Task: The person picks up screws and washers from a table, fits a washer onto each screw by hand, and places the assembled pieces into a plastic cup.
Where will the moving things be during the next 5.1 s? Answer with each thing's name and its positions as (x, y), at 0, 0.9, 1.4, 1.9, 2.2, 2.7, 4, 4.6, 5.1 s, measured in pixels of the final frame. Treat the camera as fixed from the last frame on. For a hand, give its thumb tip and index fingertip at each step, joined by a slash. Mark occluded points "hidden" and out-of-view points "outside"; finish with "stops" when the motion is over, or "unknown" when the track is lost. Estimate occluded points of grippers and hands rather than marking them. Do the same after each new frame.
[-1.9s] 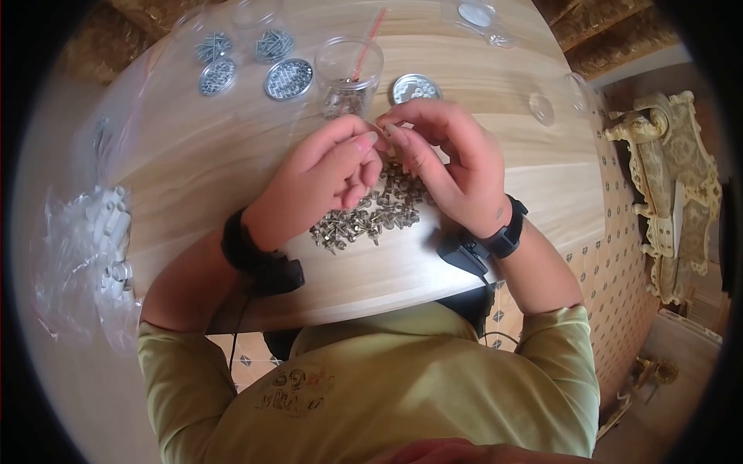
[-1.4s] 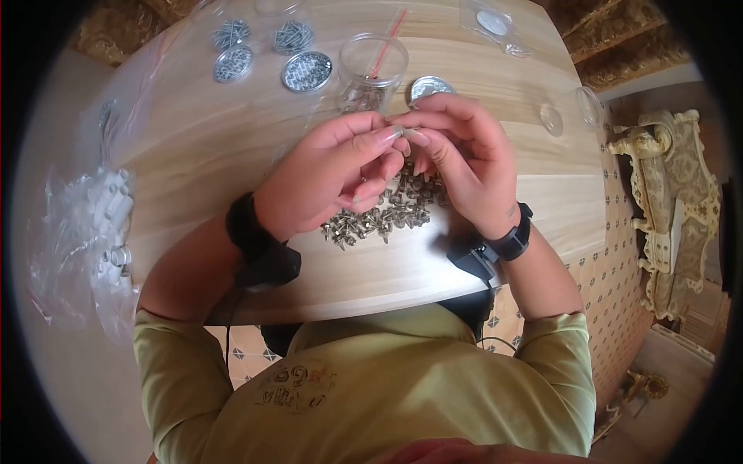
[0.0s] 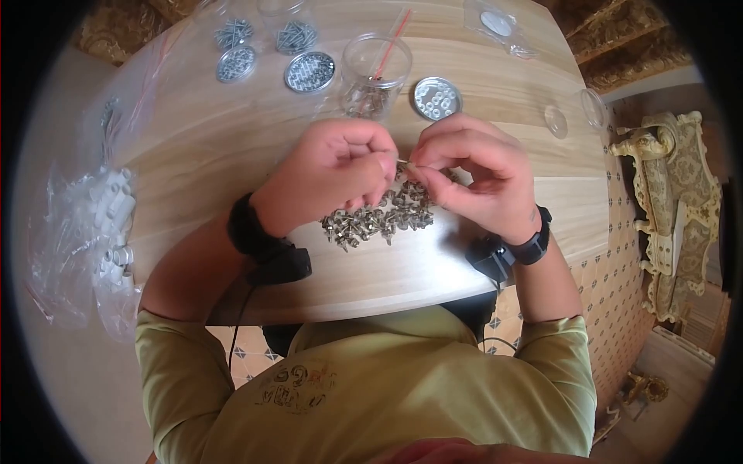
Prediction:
brass hex-head screw: hidden (410, 162) (408, 162) (400, 155) (401, 149) (406, 148) (400, 160) (404, 159) (399, 156)
left hand: (384, 160)/(390, 171) (383, 166)/(399, 143) (379, 164)/(396, 146) (384, 168)/(389, 149) (390, 156)/(388, 145) (379, 160)/(387, 152) (382, 170)/(388, 156) (381, 164)/(387, 154) (377, 166)/(382, 153)
right hand: (424, 178)/(424, 162) (423, 165)/(422, 150) (426, 165)/(421, 150) (422, 157)/(416, 144) (413, 160)/(412, 137) (416, 160)/(415, 136) (404, 169)/(401, 147) (403, 163)/(409, 146) (411, 168)/(415, 146)

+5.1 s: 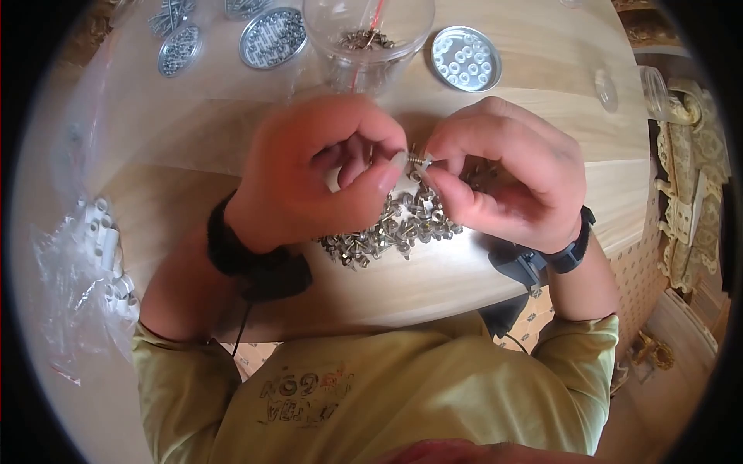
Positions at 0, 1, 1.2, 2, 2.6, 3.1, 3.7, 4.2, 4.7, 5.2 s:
brass hex-head screw: hidden (386, 136) (401, 131) (416, 130) (413, 135) (419, 115) (419, 116) (423, 122) (426, 130) (417, 155)
left hand: (384, 171)/(389, 153) (312, 70)/(294, 20) (363, 136)/(377, 100) (381, 152)/(392, 131) (377, 139)/(393, 125) (387, 124)/(402, 113) (391, 129)/(403, 124) (395, 131)/(402, 124) (390, 139)/(405, 128) (384, 163)/(398, 149)
right hand: (434, 178)/(442, 149) (410, 148)/(398, 126) (422, 137)/(418, 124) (439, 139)/(437, 118) (435, 142)/(433, 127) (451, 130)/(448, 109) (439, 140)/(431, 114) (444, 141)/(439, 109) (441, 142)/(436, 122) (433, 165)/(434, 145)

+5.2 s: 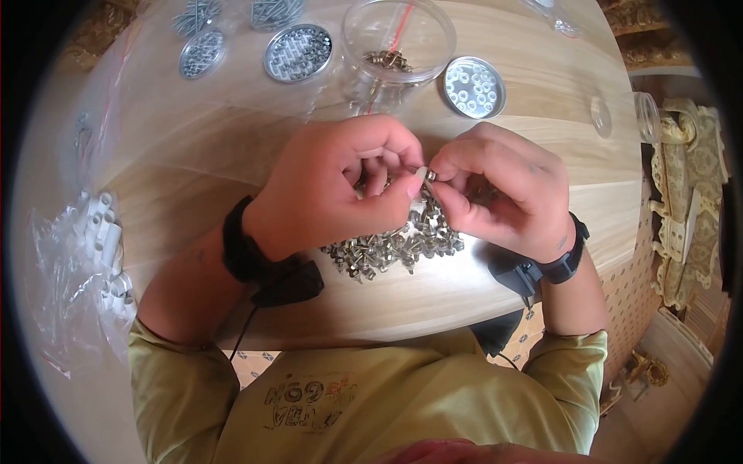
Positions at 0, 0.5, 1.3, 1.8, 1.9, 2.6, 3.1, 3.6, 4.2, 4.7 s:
brass hex-head screw: (427, 175) (426, 164) (426, 171) (426, 176) (425, 177) (415, 167) (418, 166) (414, 167) (415, 180) hidden
left hand: (395, 181)/(409, 169) (405, 170)/(413, 168) (393, 190)/(383, 194) (413, 173)/(397, 184) (414, 170)/(397, 191) (411, 158)/(395, 162) (411, 159)/(400, 168) (406, 151)/(398, 179) (410, 154)/(408, 175) (420, 172)/(414, 193)
right hand: (441, 185)/(444, 167) (431, 175)/(439, 156) (425, 202)/(428, 186) (428, 194)/(433, 167) (428, 197)/(432, 173) (427, 185)/(424, 160) (433, 184)/(435, 160) (432, 182)/(432, 159) (429, 196)/(435, 175) (417, 225)/(433, 186)

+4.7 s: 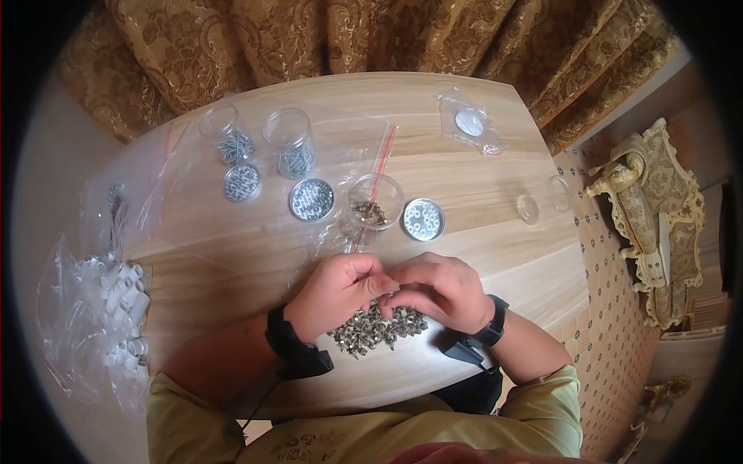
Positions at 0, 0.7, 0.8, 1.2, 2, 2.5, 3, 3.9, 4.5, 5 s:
brass hex-head screw: hidden hidden hidden hidden hidden (400, 285) (396, 280) (402, 277) (404, 277) (381, 265)
small translucent washer: hidden hidden hidden hidden hidden hidden hidden hidden (401, 276) (426, 273)
left hand: (391, 278)/(389, 292) (396, 283)/(401, 279) (394, 281)/(397, 278) (393, 283)/(386, 286) (371, 271)/(371, 266) (357, 205)/(344, 173) (382, 276)/(390, 257) (392, 271)/(387, 281) (390, 277)/(387, 276) (373, 267)/(373, 259)
right hand: (392, 308)/(398, 283) (394, 300)/(389, 270) (395, 299)/(391, 267) (399, 300)/(396, 273) (409, 288)/(414, 266) (422, 256)/(424, 239) (413, 283)/(410, 274) (409, 283)/(411, 266) (407, 285)/(411, 271) (425, 283)/(430, 270)

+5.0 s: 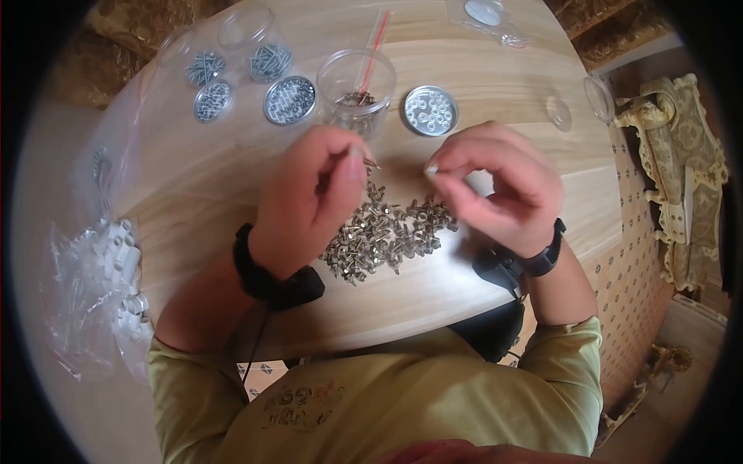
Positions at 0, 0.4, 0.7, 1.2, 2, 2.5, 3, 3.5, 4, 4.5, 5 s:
brass hex-head screw: (426, 190) (426, 190) (417, 166) (414, 178) (405, 189) (405, 188) hidden hidden hidden hidden hidden
brass hex-head screw: hidden hidden hidden hidden hidden hidden (362, 171) (378, 172) (390, 168) (396, 171) (398, 178)
left hand: (361, 167)/(361, 157) (332, 107)/(320, 75) (349, 170)/(347, 131) (391, 194)/(414, 188) (389, 205)/(396, 190) (376, 209)/(385, 187) (341, 99)/(330, 65) (344, 156)/(339, 122) (362, 172)/(366, 148) (380, 174)/(383, 165) (380, 189)/(395, 180)
right hand: (432, 186)/(437, 166) (443, 131)/(448, 113) (440, 169)/(429, 155) (426, 180)/(420, 168) (417, 196)/(410, 175) (432, 198)/(427, 178) (427, 149)/(415, 134) (399, 173)/(386, 165) (405, 170)/(398, 153) (405, 177)/(398, 143) (401, 188)/(402, 149)

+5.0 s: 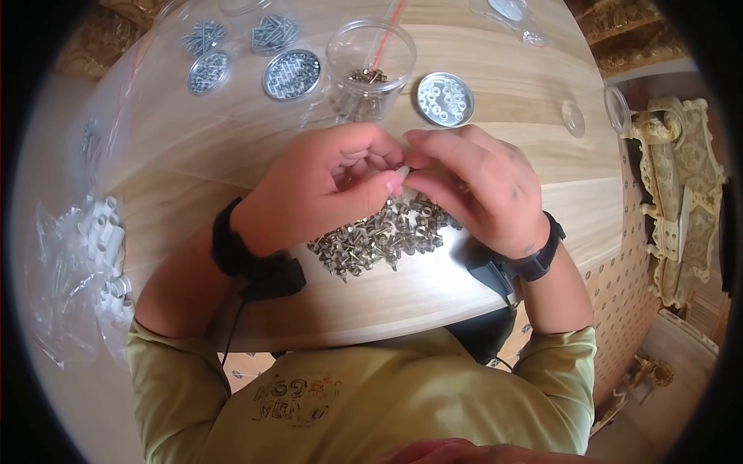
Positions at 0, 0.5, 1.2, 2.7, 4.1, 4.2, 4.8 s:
small translucent washer: hidden hidden hidden hidden (401, 167) (403, 171) (453, 140)
left hand: (385, 179)/(402, 170) (388, 171)/(412, 159) (385, 172)/(409, 163) (389, 178)/(411, 167) (389, 174)/(398, 163) (391, 175)/(398, 164) (355, 139)/(360, 116)
right hand: (410, 181)/(417, 138) (418, 168)/(421, 134) (418, 172)/(425, 151) (416, 173)/(415, 157) (415, 172)/(413, 159) (416, 174)/(419, 163) (457, 153)/(465, 138)

